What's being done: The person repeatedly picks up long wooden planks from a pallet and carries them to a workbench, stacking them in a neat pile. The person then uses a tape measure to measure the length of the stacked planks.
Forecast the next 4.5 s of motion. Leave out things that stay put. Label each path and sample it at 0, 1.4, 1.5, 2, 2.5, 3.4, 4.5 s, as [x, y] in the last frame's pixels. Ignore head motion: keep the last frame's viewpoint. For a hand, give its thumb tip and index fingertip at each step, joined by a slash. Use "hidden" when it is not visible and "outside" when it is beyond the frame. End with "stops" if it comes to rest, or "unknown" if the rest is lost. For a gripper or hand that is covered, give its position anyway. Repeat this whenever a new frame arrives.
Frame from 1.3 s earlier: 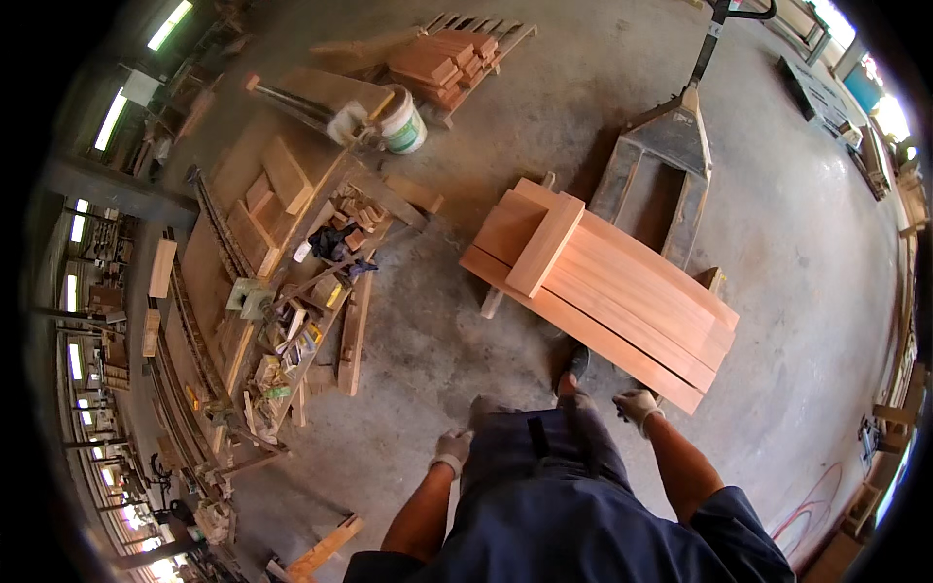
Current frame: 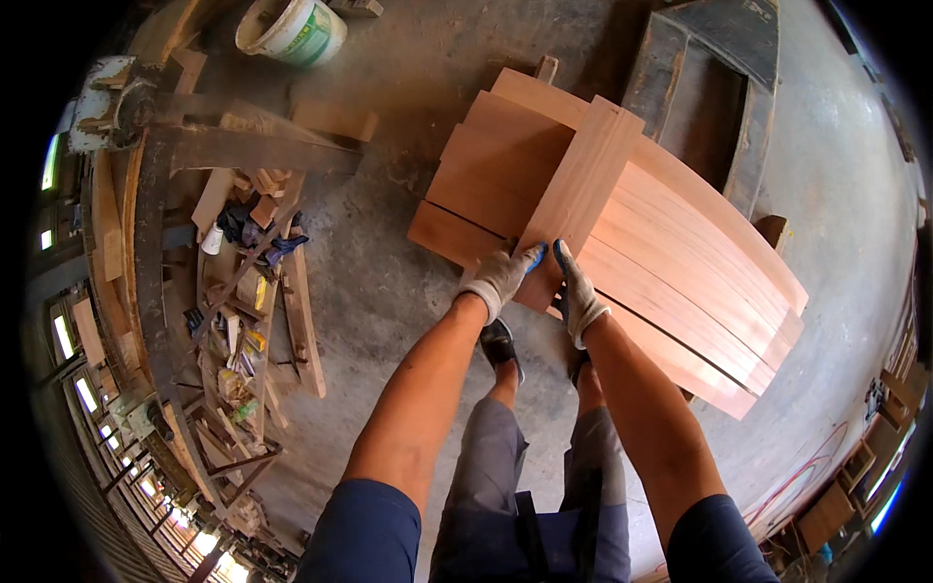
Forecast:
bundle of short wooden boards: [571, 197] [556, 325] [537, 358] [379, 563] outside outside outside
bundle of short wooden boards: [595, 207] [593, 325] [580, 355] [540, 529] [592, 540] outside outside
left hand: [540, 245]/[515, 260] [567, 356]/[570, 340] [562, 357]/[571, 357] [410, 527]/[424, 517] [581, 581]/[587, 574] outside outside
right hand: [561, 245]/[552, 256] [596, 368]/[581, 351] [591, 375]/[574, 367] [613, 455]/[577, 457] [646, 502]/[645, 480] outside outside

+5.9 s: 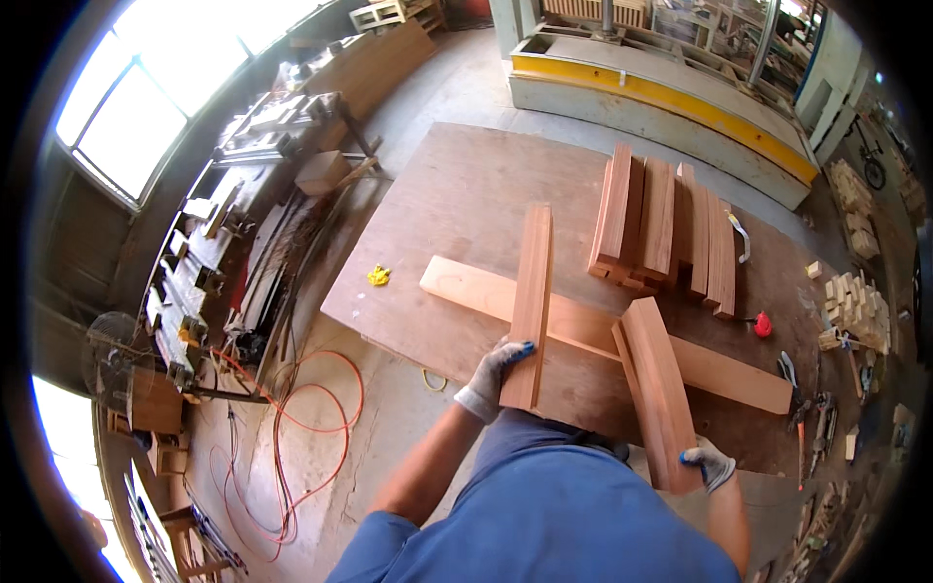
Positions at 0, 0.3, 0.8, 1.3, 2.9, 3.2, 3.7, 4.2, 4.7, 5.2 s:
bundle of short wooden boards: [529, 303] [532, 243] [556, 199] stops
bundle of short wooden boards: [657, 394] [642, 403] [633, 403] [639, 405] [662, 407] [664, 408] [669, 421] [648, 403] [642, 404] [640, 404]
short wooden board: hidden hidden hidden hidden [510, 191] [519, 186] [525, 187] [523, 232] [518, 226] [536, 211]
left hand: [524, 348]/[532, 341] [522, 264]/[528, 264] [557, 204]/[561, 213] [561, 229]/[542, 221] [493, 177]/[506, 185] [508, 165]/[518, 177] [516, 167]/[527, 183] [534, 265]/[518, 259] [526, 269]/[519, 258] [541, 237]/[527, 229]
right hand: [685, 458]/[668, 436] [658, 469]/[647, 449] [644, 474]/[635, 448] [656, 475]/[639, 457] [691, 478]/[661, 481] [694, 478]/[665, 480] [696, 501]/[669, 504] [666, 481]/[649, 464] [657, 478]/[642, 461] [652, 480]/[644, 459]

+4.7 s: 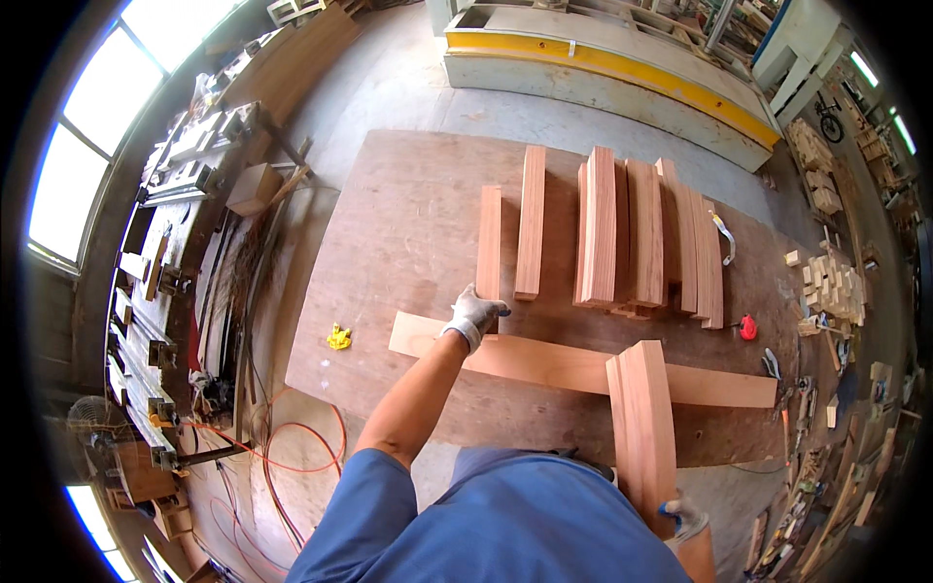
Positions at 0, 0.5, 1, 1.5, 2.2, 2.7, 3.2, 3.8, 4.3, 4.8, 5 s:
bundle of short wooden boards: [531, 222] [531, 222] [567, 213] [577, 218] stops
bundle of short wooden boards: [643, 434] [642, 436] [637, 439] [643, 441] [514, 277] [531, 195] [535, 192] [549, 202] [552, 214] stops
short wooden board: [488, 255] [504, 229] [542, 217] [554, 223] [554, 223] [554, 223] [554, 223] hidden hidden hidden hidden
long wooden plank: [583, 370] [583, 370] [583, 370] [583, 370] [583, 370] [583, 370] [583, 370] [583, 370] [583, 370] [583, 370] [613, 379]
left hand: [506, 308]/[493, 291] [515, 264]/[496, 251] [568, 262]/[534, 232] [550, 320]/[528, 297] [510, 289]/[510, 278] [531, 224]/[530, 225] [536, 246]/[508, 209] [550, 250]/[527, 220] [536, 239]/[505, 220] [512, 238]/[515, 242] [513, 316]/[496, 283]
right hand: [666, 506]/[648, 483] [662, 509]/[650, 483] [659, 516]/[647, 493] [673, 521]/[660, 491] [528, 341]/[523, 318] [518, 251]/[529, 240] [574, 382]/[592, 354] [580, 392]/[606, 361] stops

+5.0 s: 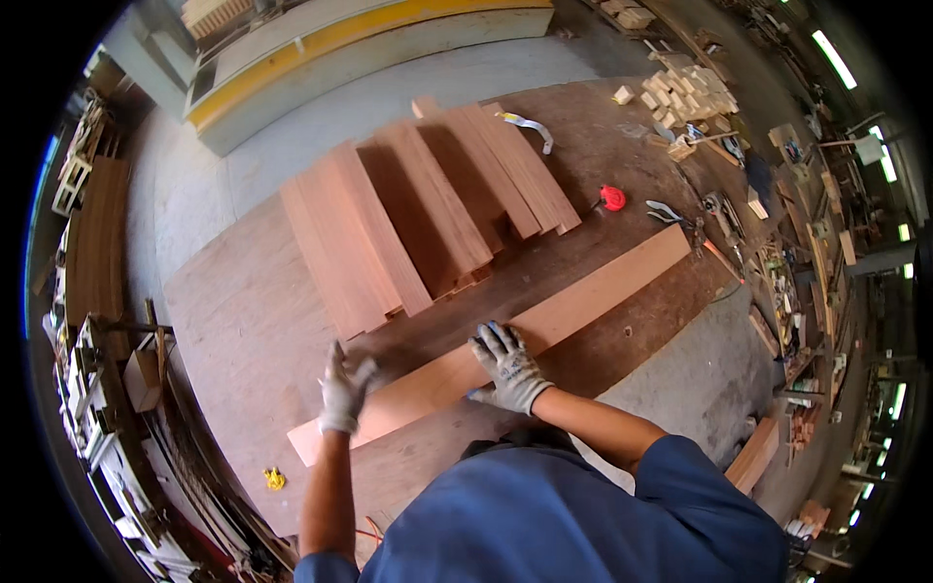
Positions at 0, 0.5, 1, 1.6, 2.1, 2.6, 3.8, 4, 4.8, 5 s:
long wooden plank: [503, 350] [502, 355] [481, 378] [485, 369] [504, 363] [518, 359] [525, 393] [527, 407] [508, 365] [503, 364]
left hand: [373, 364]/[341, 342] [405, 424]/[375, 378] [373, 441]/[337, 394] [379, 436]/[334, 390] [428, 439]/[379, 406] [461, 421]/[430, 380] [484, 404]/[484, 382] [487, 410]/[489, 392] [465, 380]/[457, 349] [463, 380]/[454, 350]
right hand: [477, 391]/[477, 338] [520, 362]/[505, 316] [482, 386]/[472, 340] [551, 423]/[573, 380] [555, 424]/[563, 376] [563, 421]/[568, 384] [570, 483]/[566, 491] [575, 476]/[573, 481] [556, 484]/[555, 487] [558, 482]/[556, 486]

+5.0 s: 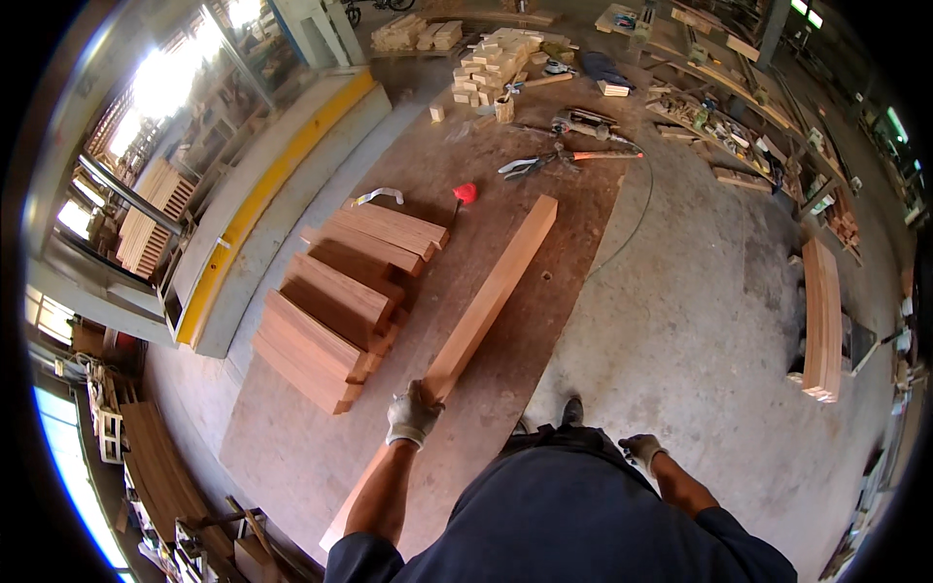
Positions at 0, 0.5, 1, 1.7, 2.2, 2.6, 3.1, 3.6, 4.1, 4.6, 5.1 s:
long wooden plank: [445, 367] [448, 366] [447, 370] [450, 395] [454, 391] [455, 392] [465, 370] [470, 350] [475, 319] stops
left hand: [442, 402]/[422, 383] [446, 400]/[421, 384] [445, 407]/[423, 391] [447, 436]/[422, 418] [465, 405]/[441, 388] [466, 404]/[443, 386] [463, 404]/[443, 389] [454, 402]/[427, 375] [495, 420]/[465, 387] [563, 463]/[563, 458] [620, 406]/[619, 409]
right hand: [619, 443]/[622, 448] [618, 439]/[623, 444] [616, 443]/[617, 449] [617, 446]/[618, 450] [618, 440]/[619, 445] [619, 438]/[620, 443] [613, 452]/[615, 452] [618, 495]/[620, 504] [648, 502]/[644, 510] [678, 513]/[673, 520] [699, 504]/[691, 512]

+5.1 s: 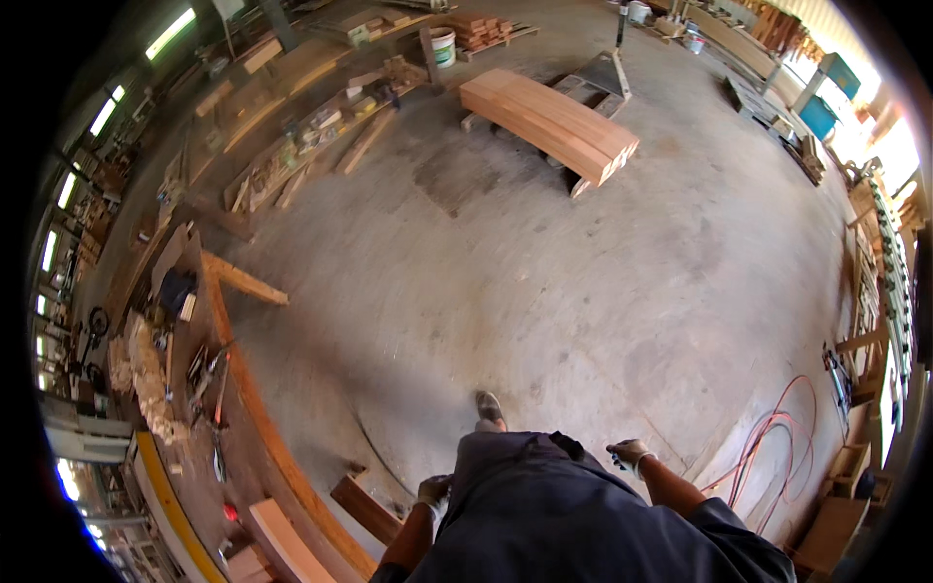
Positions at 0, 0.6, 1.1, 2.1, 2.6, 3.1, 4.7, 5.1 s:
left hand: [450, 481]/[456, 477] [435, 390]/[440, 387] [504, 347]/[505, 349] [513, 210]/[515, 219] [535, 272]/[530, 283] [574, 241]/[571, 244] [598, 224]/[567, 220] [595, 179]/[577, 183]
right hand: [605, 447]/[610, 455] [613, 417]/[614, 428] [660, 300]/[659, 308] [646, 226]/[647, 235] [647, 208]/[650, 216] [648, 187]/[651, 195] [603, 182]/[609, 169] [614, 195]/[613, 198]

